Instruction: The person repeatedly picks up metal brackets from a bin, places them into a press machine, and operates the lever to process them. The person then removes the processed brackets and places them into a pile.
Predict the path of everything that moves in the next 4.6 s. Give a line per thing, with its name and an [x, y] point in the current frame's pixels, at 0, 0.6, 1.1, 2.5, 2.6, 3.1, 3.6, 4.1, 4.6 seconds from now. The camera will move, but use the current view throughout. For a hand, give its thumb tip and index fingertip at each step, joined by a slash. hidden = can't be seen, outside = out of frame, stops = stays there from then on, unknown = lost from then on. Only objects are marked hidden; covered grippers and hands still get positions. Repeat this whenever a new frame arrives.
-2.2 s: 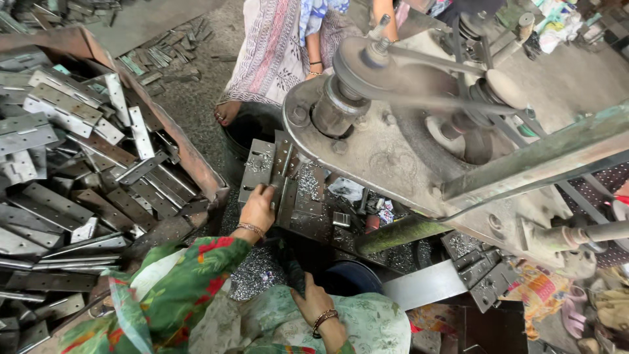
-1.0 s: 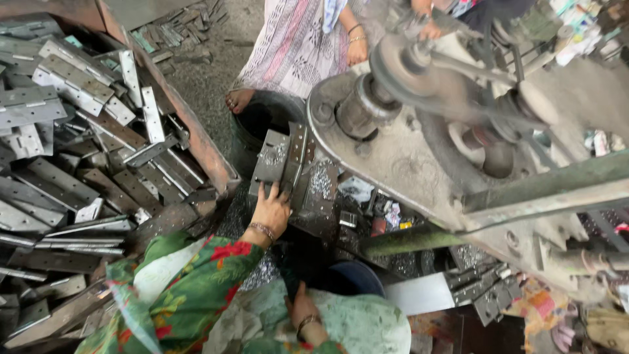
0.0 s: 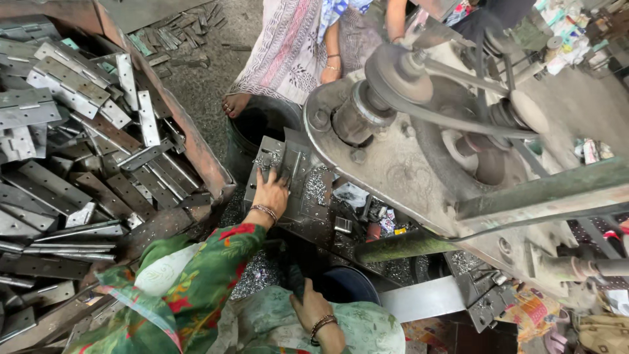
steel butt hinge: [296, 165] [298, 161] [299, 157] [323, 213] [314, 213] [291, 189] [292, 185] [288, 174] [294, 170]
dark wrapped lever handle: [296, 281] [298, 283] [288, 292] [311, 293] [311, 293] [299, 263] [285, 282] [278, 275] [284, 276]
left hand: [286, 193]/[282, 188] [287, 182]/[286, 177] [290, 174]/[290, 165] [294, 204]/[293, 191] [289, 207]/[288, 191] [286, 220]/[284, 206] [282, 216]/[279, 204] [278, 201]/[277, 186] [284, 187]/[284, 181]
right hand: [294, 301]/[309, 286] [294, 301]/[310, 286] [281, 305]/[301, 287] [330, 237]/[339, 228] [325, 238]/[333, 225] [294, 266]/[303, 242] [282, 305]/[296, 278] [275, 297]/[290, 272] [282, 296]/[298, 271]

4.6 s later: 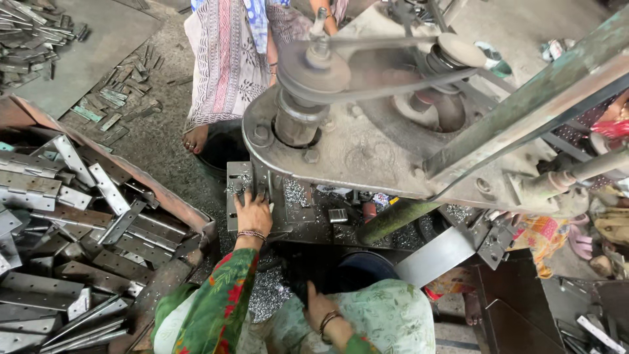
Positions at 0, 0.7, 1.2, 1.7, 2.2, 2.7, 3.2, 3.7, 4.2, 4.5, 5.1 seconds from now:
steel butt hinge: [269, 185] [267, 179] [262, 172] [262, 172] [262, 172] [262, 172] [262, 172] [262, 172] [262, 172] [262, 172] hidden
steel butt hinge: [37, 290] [37, 290] [37, 290] [36, 305] [91, 265] [253, 228] [263, 212] [264, 209] [257, 203] [258, 200] [261, 193]
dark wrapped lever handle: [300, 287] [304, 296] [317, 276] [313, 271] [308, 280] [303, 286] [306, 287] [310, 293] [307, 296] [309, 284] [312, 294]
left hand: [265, 206]/[264, 199] [267, 210]/[264, 205] [239, 203]/[228, 196] [84, 292]/[37, 316] [126, 263]/[89, 263] [259, 234]/[262, 213] [273, 244]/[288, 226] [273, 238]/[290, 223] [276, 238]/[285, 222] [272, 230]/[268, 223] [274, 220]/[271, 214]
right hand: [303, 308]/[311, 277] [306, 314]/[314, 284] [320, 291]/[325, 262] [311, 286]/[316, 255] [306, 287]/[312, 259] [307, 302]/[314, 272] [309, 303]/[318, 274] [312, 309]/[320, 278] [304, 312]/[312, 282] [312, 299]/[319, 271] [313, 307]/[321, 278]

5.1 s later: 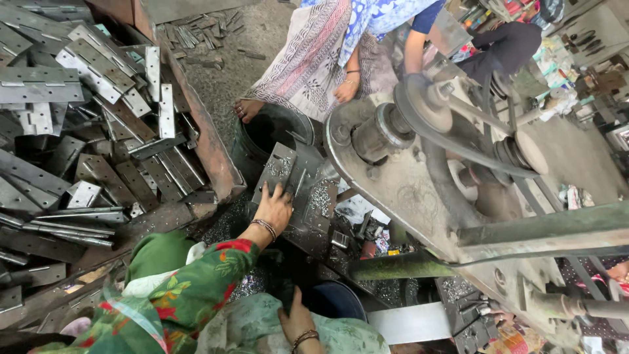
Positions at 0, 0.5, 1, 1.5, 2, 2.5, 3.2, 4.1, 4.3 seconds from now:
steel butt hinge: [300, 181] [302, 176] [303, 163] [296, 165] [287, 200] [302, 222] [286, 198] [289, 189] [290, 183]
dark wrapped lever handle: [286, 293] [277, 297] [276, 294] [284, 283] [286, 283] [291, 296] hidden [284, 291] [273, 298]
left hand: [287, 209]/[286, 202] [286, 201]/[288, 191] [290, 182]/[291, 172] [283, 191]/[281, 183] [272, 235]/[276, 223] [278, 210]/[287, 200] [279, 224]/[274, 211] [280, 212]/[279, 200] [279, 208]/[278, 198]
right hand: [281, 305]/[299, 282] [267, 311]/[288, 289] [266, 307]/[286, 286] [278, 302]/[296, 279] [279, 300]/[296, 278] [305, 247]/[314, 238] [278, 242]/[285, 224] [278, 310]/[295, 290] [265, 312]/[284, 292]

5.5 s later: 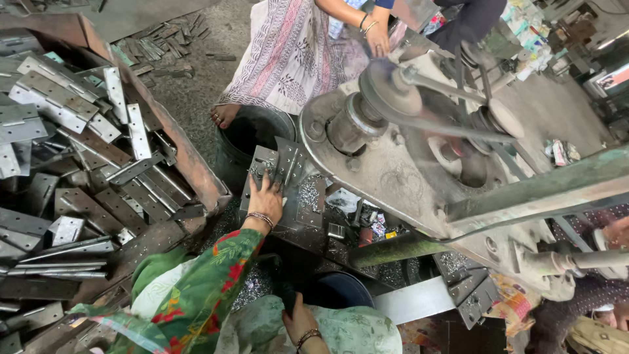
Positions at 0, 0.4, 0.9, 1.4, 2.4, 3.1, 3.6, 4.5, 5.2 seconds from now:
steel butt hinge: [88, 210] [88, 210] [88, 210] [75, 218] [199, 198] [283, 203] [284, 194] [281, 182] [282, 176]
dark wrapped lever handle: [289, 297] [296, 285] [297, 289] [307, 267] [298, 276] [295, 287] [295, 288] [295, 290] [287, 302]
left hand: [280, 199]/[278, 187] [279, 196]/[278, 183] [287, 183]/[279, 172] [133, 226]/[122, 215] [201, 199]/[214, 178] [269, 246]/[285, 222] [270, 222]/[283, 215] [280, 207]/[274, 200] [281, 200]/[277, 195]
right hand: [284, 310]/[300, 291] [294, 302]/[309, 282] [293, 300]/[310, 279] [307, 284]/[320, 263] [300, 296]/[312, 277] [292, 301]/[307, 281] [291, 304]/[307, 283] [291, 306]/[306, 288] [281, 316]/[298, 295]

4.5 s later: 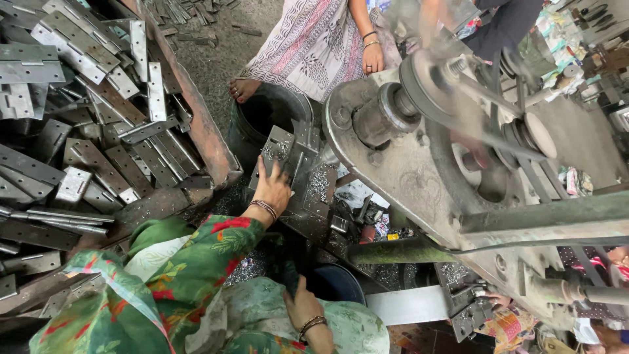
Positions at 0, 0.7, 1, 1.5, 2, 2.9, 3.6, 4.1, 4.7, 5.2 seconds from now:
steel butt hinge: [299, 167] [299, 161] [301, 158] [305, 152] [294, 174] [316, 212] [295, 188] [297, 179] [298, 168] [298, 159]
dark wrapped lever handle: [291, 277] [280, 287] [283, 285] [276, 289] [289, 278] [294, 287] [294, 287] [277, 282] [276, 288] [274, 289]
left hand: [289, 192]/[283, 184] [291, 185]/[287, 179] [292, 194]/[292, 177] [290, 179]/[293, 163] [283, 208]/[276, 198] [294, 193]/[303, 187] [284, 220]/[283, 201] [283, 207]/[281, 195] [285, 199]/[282, 192] [287, 189]/[286, 178]
right hand: [284, 293]/[301, 276] [272, 300]/[291, 282] [276, 296]/[294, 279] [267, 298]/[283, 285] [285, 291]/[301, 274] [318, 229]/[324, 224] [289, 258]/[300, 234] [267, 292]/[288, 275] [266, 296]/[285, 280] [265, 298]/[285, 281]

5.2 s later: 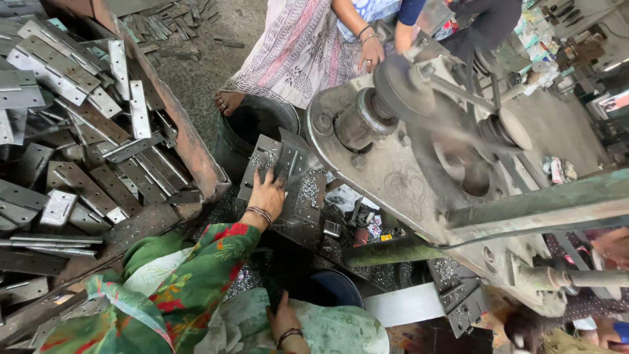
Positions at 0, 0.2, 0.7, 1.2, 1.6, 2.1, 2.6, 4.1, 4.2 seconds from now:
steel butt hinge: [292, 165] [291, 166] [294, 155] [300, 148] stops
steel butt hinge: [85, 189] [85, 189] [85, 189] [85, 189] [95, 182] [92, 183] [114, 172] [290, 178] [293, 184]
dark wrapped lever handle: [275, 295] [280, 290] [279, 293] hidden hidden hidden [300, 263] [281, 285] [282, 290]
left hand: [282, 195]/[281, 184] [284, 201]/[283, 184] [290, 188]/[285, 174] [193, 163]/[189, 161] [132, 204]/[133, 202] [136, 206]/[135, 203] [145, 197]/[158, 185] [278, 211]/[288, 202] [278, 212]/[287, 202]
right hand: [267, 304]/[286, 286] [273, 303]/[291, 283] [280, 300]/[298, 283] unknown

